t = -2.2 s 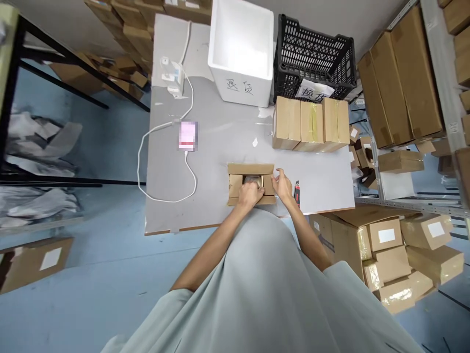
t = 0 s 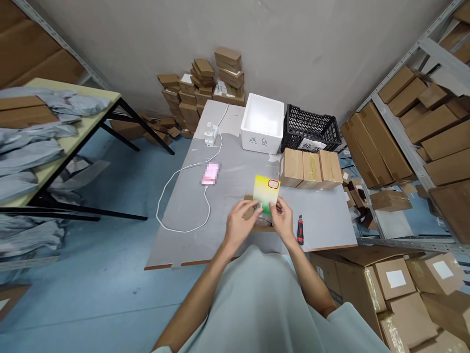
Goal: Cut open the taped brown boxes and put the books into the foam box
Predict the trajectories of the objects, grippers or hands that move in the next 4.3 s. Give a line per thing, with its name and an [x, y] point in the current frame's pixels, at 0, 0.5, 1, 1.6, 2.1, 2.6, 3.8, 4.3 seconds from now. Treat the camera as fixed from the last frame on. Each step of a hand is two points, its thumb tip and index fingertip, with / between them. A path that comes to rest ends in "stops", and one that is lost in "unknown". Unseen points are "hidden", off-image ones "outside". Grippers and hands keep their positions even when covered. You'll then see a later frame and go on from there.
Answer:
yellow and green children's book: [266, 194] [268, 200] [275, 192] [274, 202] [279, 197] [274, 204] [212, 200] [213, 201]
left hand: [260, 208]/[259, 201] [260, 206]/[259, 207] [268, 208]/[269, 206] [268, 203]/[267, 198] [265, 203]/[253, 182] [268, 214]/[260, 192] [205, 203]/[209, 205] [204, 205]/[210, 205]
right hand: [269, 202]/[267, 201] [271, 202]/[268, 202] [267, 208]/[267, 202] [277, 202]/[276, 208] [284, 198]/[279, 201] [274, 201]/[270, 206] [213, 204]/[214, 213] [215, 204]/[217, 210]

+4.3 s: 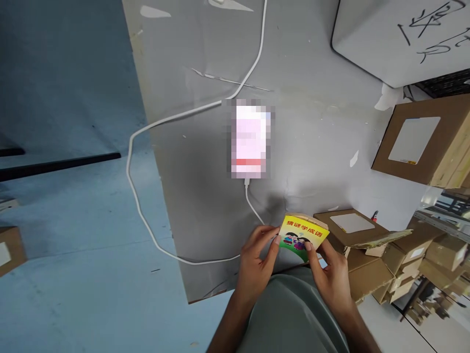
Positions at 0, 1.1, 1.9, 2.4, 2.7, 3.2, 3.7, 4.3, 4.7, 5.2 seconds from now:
yellow and green children's book: [302, 238] [295, 233] [297, 238] [310, 236] [312, 234] [295, 239] [318, 204] [356, 169] [347, 184] [330, 191]
left hand: [278, 236]/[285, 231] [281, 228]/[280, 219] [288, 239]/[293, 231] [296, 244]/[303, 235] [296, 250]/[306, 243] [287, 253]/[290, 244] [462, 332]/[397, 282] outside outside outside/[428, 287]
right hand: [307, 244]/[303, 243] [316, 246]/[306, 241] [324, 259]/[314, 254] [325, 257]/[317, 253] [321, 257]/[312, 250] [313, 282]/[303, 265] outside/[439, 296] outside outside outside/[462, 295]

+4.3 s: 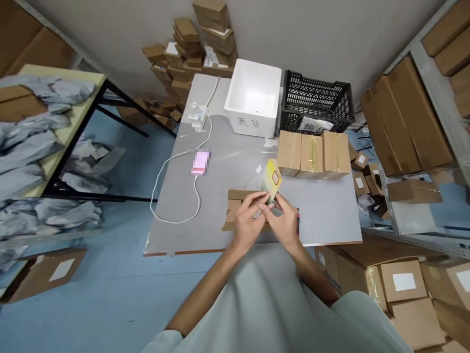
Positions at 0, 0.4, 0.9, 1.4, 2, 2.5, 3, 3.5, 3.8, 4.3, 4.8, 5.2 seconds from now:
small open cardboard box: [242, 208] [242, 208] [242, 208] [242, 208] [247, 211] [165, 256] outside outside outside outside outside outside
yellow and green children's book: [272, 180] [275, 194] [265, 201] [262, 103] stops
left hand: [269, 203]/[270, 196] [259, 205]/[262, 200] [226, 208]/[233, 200] [185, 103]/[179, 92] [227, 221]/[227, 217] [144, 284]/[141, 267] outside outside outside outside outside outside
right hand: [264, 200]/[266, 194] [278, 202]/[280, 196] [244, 204]/[249, 201] [252, 128]/[258, 127] [265, 218]/[267, 211] [185, 263]/[202, 237] outside unknown

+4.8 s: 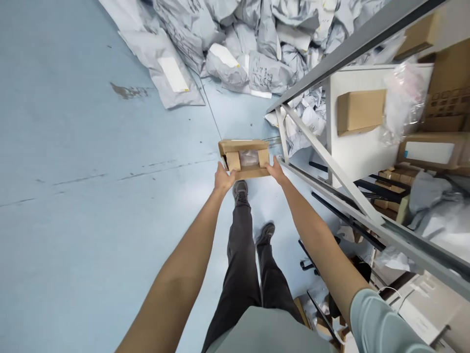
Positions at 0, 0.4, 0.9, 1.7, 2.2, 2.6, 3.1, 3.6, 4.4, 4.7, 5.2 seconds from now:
small open cardboard box: [248, 160] [246, 147] stops
taped brown box with white label: [389, 348] [389, 348] [389, 348] [389, 348] [389, 348] [391, 347] outside outside [365, 336] [368, 335] [370, 345]
left hand: [239, 168]/[223, 158] [270, 241]/[262, 223] outside outside outside outside outside outside [367, 343]/[367, 332] [365, 346]/[366, 336] outside/[370, 342]
right hand: [261, 161]/[269, 156] [301, 251]/[297, 212] outside outside outside outside/[382, 352] outside outside outside/[366, 352] outside/[368, 350] outside

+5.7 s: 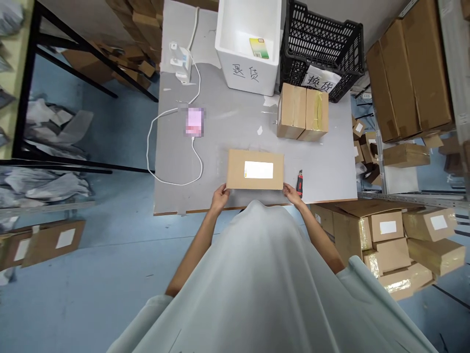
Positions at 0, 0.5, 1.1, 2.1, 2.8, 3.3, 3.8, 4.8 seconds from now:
left hand: [231, 188]/[231, 183] [231, 182]/[230, 178] [223, 175]/[225, 175] [230, 179]/[229, 175] [221, 181]/[223, 178] [232, 190]/[232, 184] [227, 175]/[227, 179] [238, 192]/[231, 187]
right hand: [281, 188]/[279, 182] [282, 180]/[280, 178] [279, 174]/[277, 177] [278, 181]/[277, 178] [284, 181]/[282, 179] [275, 187]/[276, 184] [276, 172]/[277, 181] [271, 189]/[273, 183]

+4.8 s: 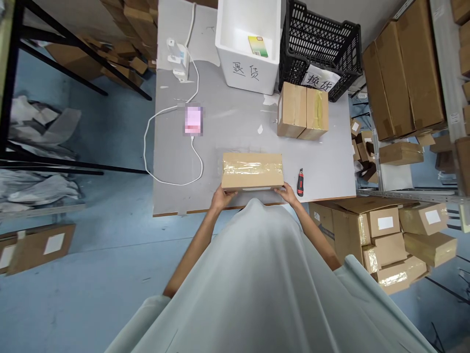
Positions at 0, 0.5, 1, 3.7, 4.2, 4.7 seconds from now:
taped brown box with white label: [253, 171] [255, 168] [255, 166] [254, 169] [258, 162] [259, 170]
left hand: [239, 192]/[232, 186] [236, 177]/[233, 178] [226, 179]/[227, 177] [224, 156]/[230, 161] [227, 156]/[232, 157] [244, 175]/[241, 170]
right hand: [272, 187]/[274, 181] [277, 174]/[276, 175] [284, 178]/[282, 178] unknown

